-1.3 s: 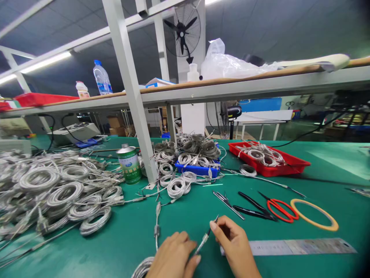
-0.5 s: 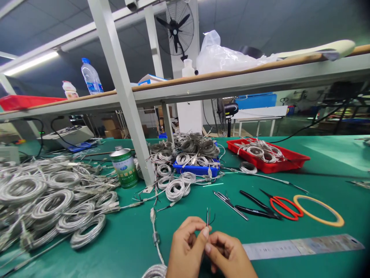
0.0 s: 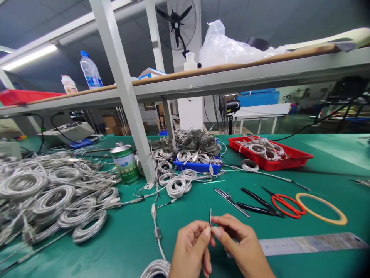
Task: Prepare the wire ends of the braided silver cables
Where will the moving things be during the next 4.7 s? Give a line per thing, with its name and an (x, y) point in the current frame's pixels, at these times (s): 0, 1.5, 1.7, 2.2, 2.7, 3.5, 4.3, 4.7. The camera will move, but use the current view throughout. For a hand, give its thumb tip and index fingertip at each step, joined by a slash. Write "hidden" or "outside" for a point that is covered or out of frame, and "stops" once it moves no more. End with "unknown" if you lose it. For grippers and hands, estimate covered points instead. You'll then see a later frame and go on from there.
left hand: (216, 225)/(215, 240) (219, 230)/(215, 236) (219, 231)/(215, 238) (215, 229)/(212, 233) (208, 222)/(206, 234) (209, 226)/(207, 236) (212, 237)/(213, 245) (213, 232)/(213, 240)
right hand: (214, 228)/(209, 223) (217, 219)/(217, 226) (227, 206)/(226, 214) (213, 223)/(212, 231) (213, 224)/(218, 218) (214, 221)/(217, 222) (216, 227)/(212, 232) (216, 226)/(213, 236)

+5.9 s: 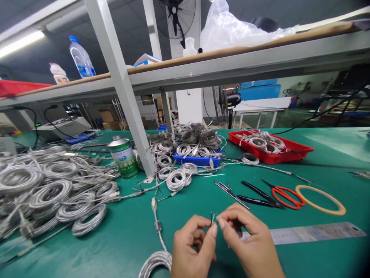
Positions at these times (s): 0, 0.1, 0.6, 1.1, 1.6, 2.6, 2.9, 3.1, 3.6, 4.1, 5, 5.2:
coiled braided silver cable: (157, 264) (156, 265) (166, 262) (175, 252) stops
left hand: (216, 226)/(214, 232) (214, 223)/(214, 227) (230, 204)/(229, 209) (230, 203)/(229, 208) (227, 202)/(225, 208) (230, 203)/(228, 209) (228, 200)/(226, 206) (229, 201)/(226, 206) (229, 202)/(227, 207) (233, 205)/(226, 204) (228, 202)/(229, 212) (226, 202)/(228, 213)
right hand: (220, 218)/(219, 229) (218, 218)/(216, 226) (228, 201)/(224, 204) (229, 198)/(222, 202) (229, 201)/(225, 202) (232, 199)/(230, 205) (230, 198)/(228, 203) (232, 195)/(228, 199) (230, 197)/(228, 203) (228, 197)/(228, 205) (229, 195)/(228, 205) (231, 193)/(226, 202)

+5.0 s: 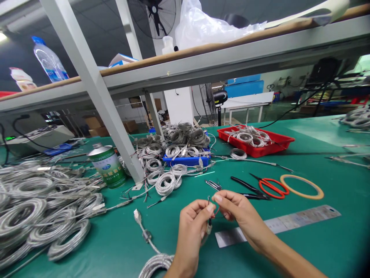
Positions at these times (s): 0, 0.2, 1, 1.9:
right hand: (214, 195)/(215, 205) (216, 193)/(213, 202) (215, 198)/(215, 207) (218, 193)/(212, 193)

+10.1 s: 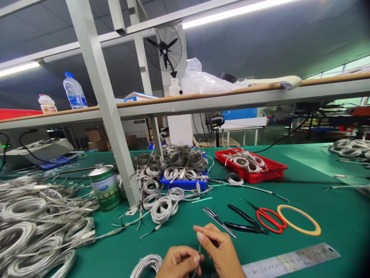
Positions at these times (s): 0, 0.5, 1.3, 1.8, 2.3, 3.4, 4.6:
coiled braided silver cable: (147, 267) outside outside outside (150, 271) (149, 273) (146, 273)
left hand: (201, 254)/(203, 264) (196, 251)/(197, 259) (197, 254)/(200, 259) (194, 236)/(194, 239) (198, 235)/(199, 238) (200, 237)/(202, 243) (195, 233)/(197, 236)
right hand: (197, 234)/(192, 237) (193, 245)/(193, 247) (196, 231)/(192, 243) (192, 241)/(194, 239) (199, 235)/(195, 239) (198, 232)/(196, 236) (191, 244)/(191, 242)

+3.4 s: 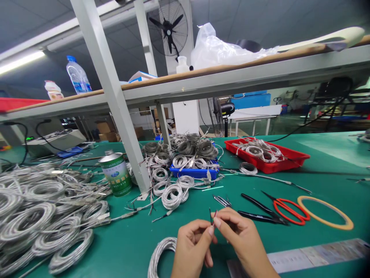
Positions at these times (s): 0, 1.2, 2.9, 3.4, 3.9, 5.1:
coiled braided silver cable: (163, 256) (160, 257) (155, 263) (157, 261) (158, 261) (167, 270)
left hand: (215, 225)/(217, 231) (210, 220)/(212, 223) (208, 219)/(211, 221) (210, 219)/(211, 225) (216, 224)/(218, 233) (220, 232)/(220, 246)
right hand: (214, 219)/(211, 223) (206, 231)/(205, 228) unknown

